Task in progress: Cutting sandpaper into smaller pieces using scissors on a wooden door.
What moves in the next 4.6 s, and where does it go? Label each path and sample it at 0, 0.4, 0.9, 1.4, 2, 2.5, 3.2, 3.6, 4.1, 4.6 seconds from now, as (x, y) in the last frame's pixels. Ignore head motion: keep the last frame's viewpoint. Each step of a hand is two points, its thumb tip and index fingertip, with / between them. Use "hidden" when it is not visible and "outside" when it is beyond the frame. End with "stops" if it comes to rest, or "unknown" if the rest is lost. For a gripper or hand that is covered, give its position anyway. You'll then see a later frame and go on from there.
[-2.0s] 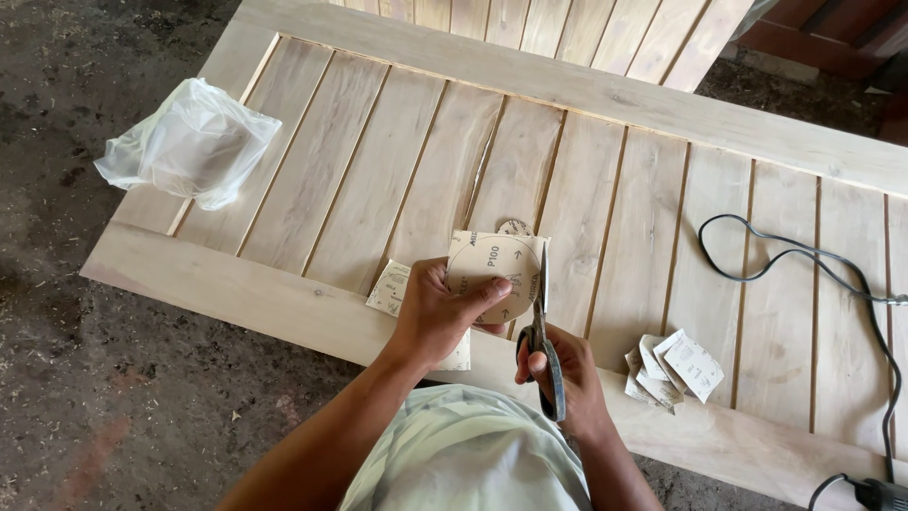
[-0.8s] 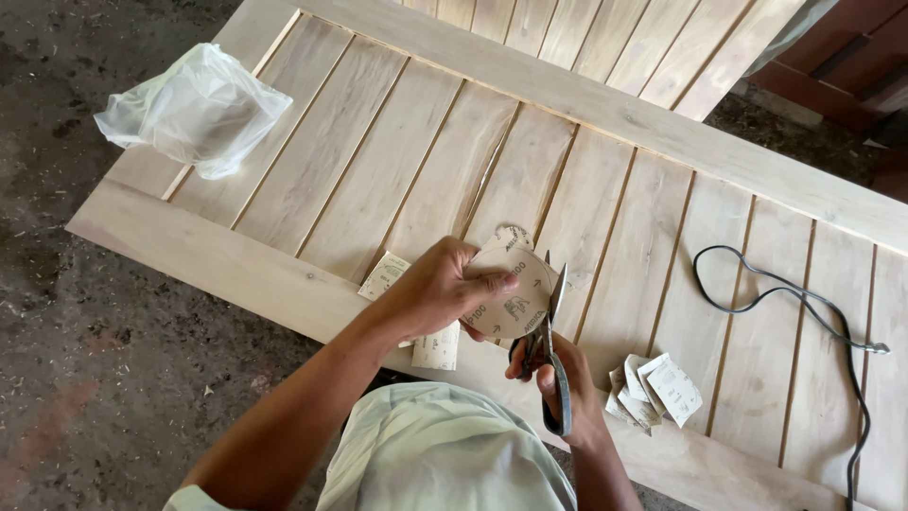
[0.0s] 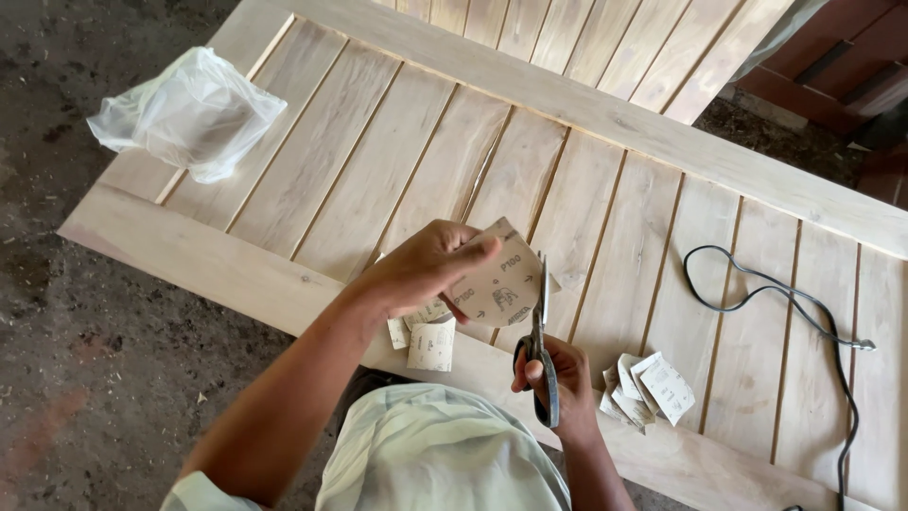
small tan sandpaper piece with traced circle: (498, 278) (508, 253) (507, 268) (499, 267) (500, 266) (500, 262) (508, 277) (503, 268) (508, 279) (498, 271)
left hand: (493, 243)/(501, 260) (542, 271)/(536, 266) (540, 283)/(534, 294) (530, 280)/(525, 286) (534, 278)/(527, 284) (533, 274)/(529, 280) (524, 275)/(521, 285) (520, 271)/(510, 283) (520, 279)/(482, 281) (518, 281)/(506, 276)
right hand: (532, 370)/(523, 378) (527, 355)/(509, 346) (533, 358)/(508, 341) (528, 360)/(507, 343) (529, 358)/(500, 338) (526, 355)/(512, 366) (541, 360)/(513, 361) (532, 361)/(518, 374) (541, 359)/(516, 360) (535, 363)/(528, 375)

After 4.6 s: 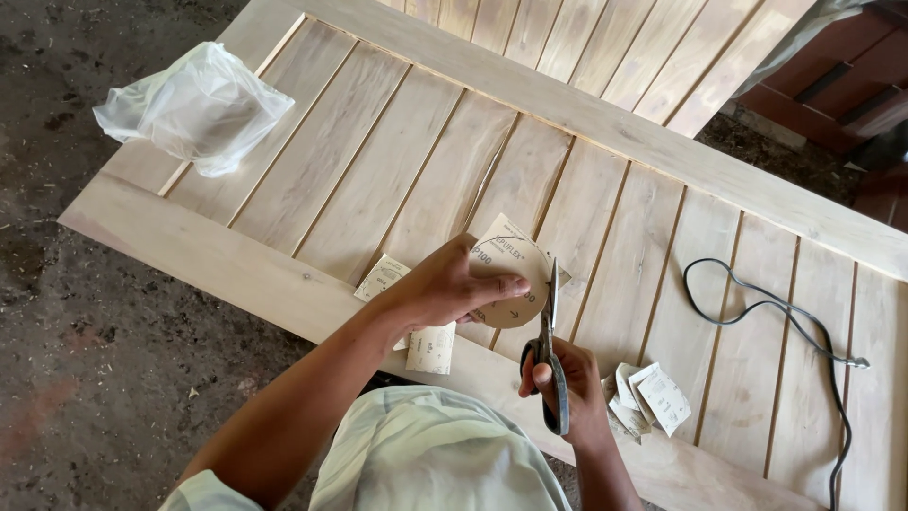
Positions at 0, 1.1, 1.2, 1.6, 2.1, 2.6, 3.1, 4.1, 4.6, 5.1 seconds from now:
small tan sandpaper piece with traced circle: (508, 277) (510, 275) (508, 273) (504, 270) (506, 278) (512, 296) (502, 292) (494, 294) (512, 284) (505, 279)
left hand: (528, 288)/(515, 282) (533, 269)/(527, 269) (532, 268)/(527, 266) (532, 269)/(529, 261) (529, 280)/(525, 265) (538, 289)/(537, 282) (530, 290)/(528, 282) (516, 309)/(515, 293) (536, 285)/(537, 280) (534, 285)/(531, 282)
right hand: (541, 371)/(530, 383) (532, 363)/(507, 367) (532, 366)/(512, 373) (527, 363)/(510, 373) (529, 368)/(515, 378) (541, 378)/(516, 373) (528, 377)/(523, 387) (524, 381)/(523, 389) (529, 362)/(513, 356) (528, 362)/(512, 367)

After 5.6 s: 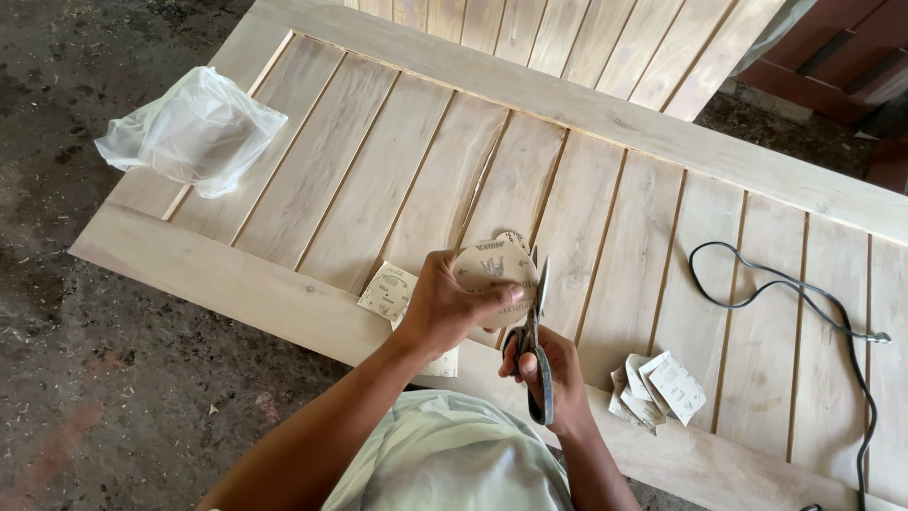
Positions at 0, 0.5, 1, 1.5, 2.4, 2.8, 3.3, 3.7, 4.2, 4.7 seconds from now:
black-handled metal scissors: (532, 328) (526, 327) (597, 329) (572, 364) (568, 311) (562, 318) (557, 318) (553, 320) (549, 320) (557, 322)
small tan sandpaper piece with traced circle: (494, 281) (488, 279) (444, 275) (495, 321) stops
larger tan sandpaper piece with pointed corner: (415, 310) (415, 310) (415, 310) (449, 288) (530, 256) (527, 263) (532, 262) (524, 252) (521, 246) (520, 256)
left hand: (517, 288)/(515, 278) (510, 291)/(509, 274) (443, 265)/(455, 264) (447, 349)/(445, 312) (536, 272)/(530, 265) (545, 279)/(527, 265) (549, 276)/(524, 257) (539, 259)/(521, 241) (537, 257)/(520, 240) (543, 270)/(535, 246)
right hand: (524, 358)/(512, 363) (517, 361)/(511, 367) (596, 346)/(568, 362) (562, 364)/(556, 388) (567, 344)/(523, 313) (560, 359)/(526, 349) (552, 356)/(522, 358) (544, 355)/(523, 361) (539, 355)/(522, 361) (550, 367)/(521, 348)

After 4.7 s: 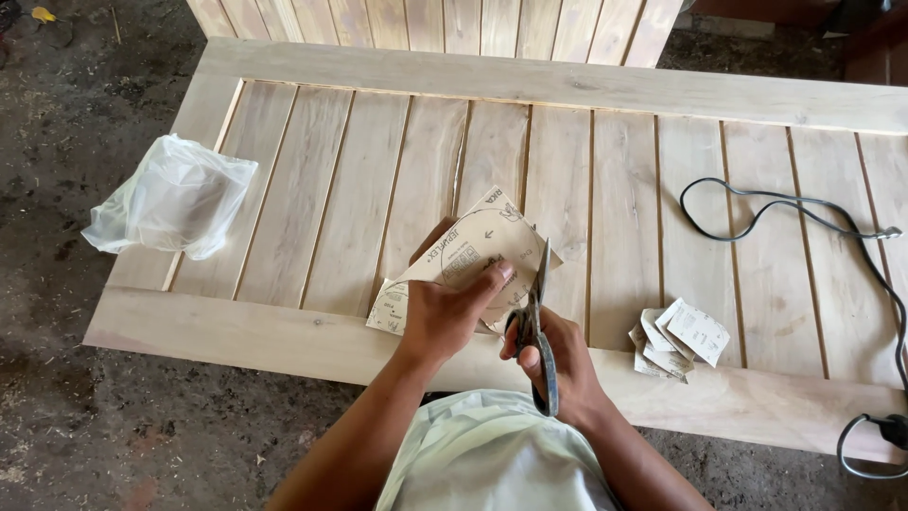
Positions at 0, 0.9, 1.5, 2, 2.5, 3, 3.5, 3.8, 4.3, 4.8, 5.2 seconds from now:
larger tan sandpaper piece with pointed corner: (480, 260) (486, 264) (475, 262) (478, 267) (473, 266) (481, 278) (482, 277) (474, 277) (489, 248) stops
left hand: (507, 267)/(495, 247) (509, 269)/(497, 255) (501, 266)/(489, 247) (499, 283)/(497, 251) (494, 282)/(490, 251) (491, 270)/(496, 253) (491, 273)/(492, 250) (487, 274)/(491, 252) (472, 323)/(495, 260) (519, 267)/(515, 259) (517, 260)/(515, 261)
right hand: (530, 358)/(512, 344) (534, 346)/(520, 353) (530, 346)/(528, 358) (534, 350)/(526, 357) (529, 353)/(529, 363) (533, 359)/(522, 355) (532, 359)/(527, 360) (531, 366)/(532, 367) (541, 348)/(524, 343) (524, 339)/(517, 329) (533, 346)/(520, 343)

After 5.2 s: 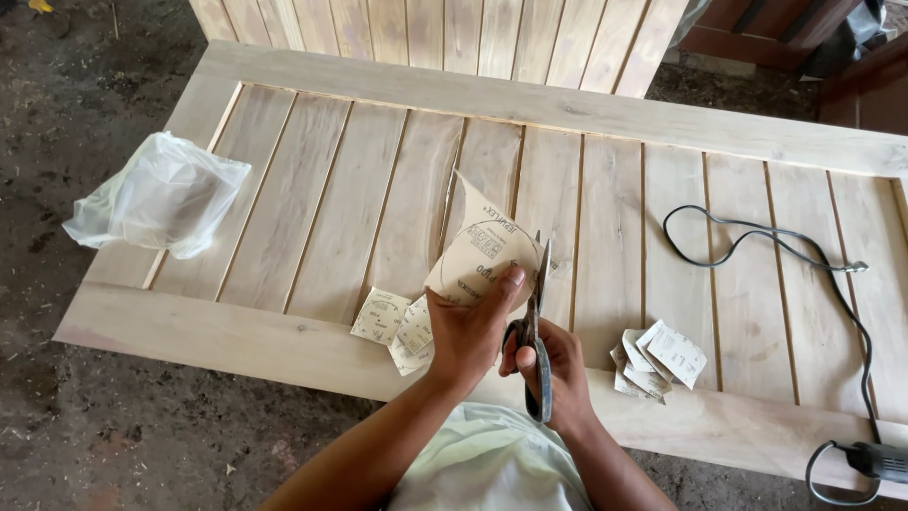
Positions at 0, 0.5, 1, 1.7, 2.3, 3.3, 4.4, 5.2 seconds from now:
larger tan sandpaper piece with pointed corner: (487, 258) (479, 258) (484, 264) (492, 271) (488, 270) (481, 256) (469, 246) (481, 258)
left hand: (514, 272)/(512, 273) (509, 268)/(509, 272) (511, 282)/(510, 271) (513, 294)/(514, 275) (507, 297)/(506, 271) (513, 261)/(511, 269) (499, 260)/(498, 257) (509, 278)/(503, 260)
right hand: (525, 357)/(509, 355) (518, 354)/(512, 359) (532, 358)/(518, 361) (542, 359)/(524, 359) (538, 365)/(536, 374) (514, 341)/(505, 332) (514, 348)/(508, 353) (525, 349)/(517, 359)

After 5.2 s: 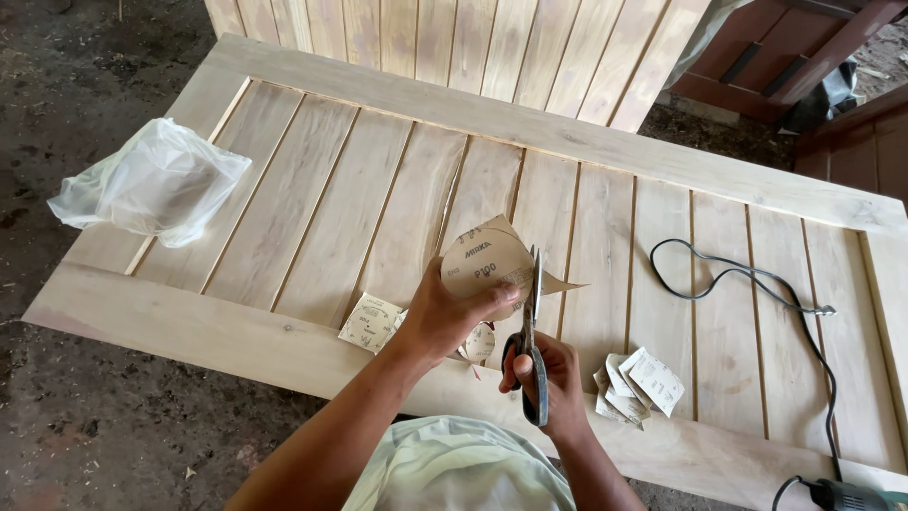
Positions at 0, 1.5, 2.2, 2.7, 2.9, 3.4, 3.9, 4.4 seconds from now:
black-handled metal scissors: (528, 325) (527, 338) (521, 339) stops
larger tan sandpaper piece with pointed corner: (487, 268) (485, 293) (482, 298) (479, 296) (479, 304) (477, 302) (472, 300) (463, 300)
left hand: (513, 291)/(507, 272) (494, 298)/(491, 304) (492, 293)/(493, 297) (489, 294)/(489, 298) (489, 304)/(481, 304) (489, 306)/(485, 307) (484, 305)/(482, 304) (473, 306)/(477, 303)
right hand: (523, 361)/(511, 372) (527, 378)/(505, 366) (519, 375)/(507, 378) (520, 375)/(508, 388) (524, 383)/(501, 381) (521, 380)/(503, 384) (517, 375)/(509, 389) (513, 382)/(513, 391)

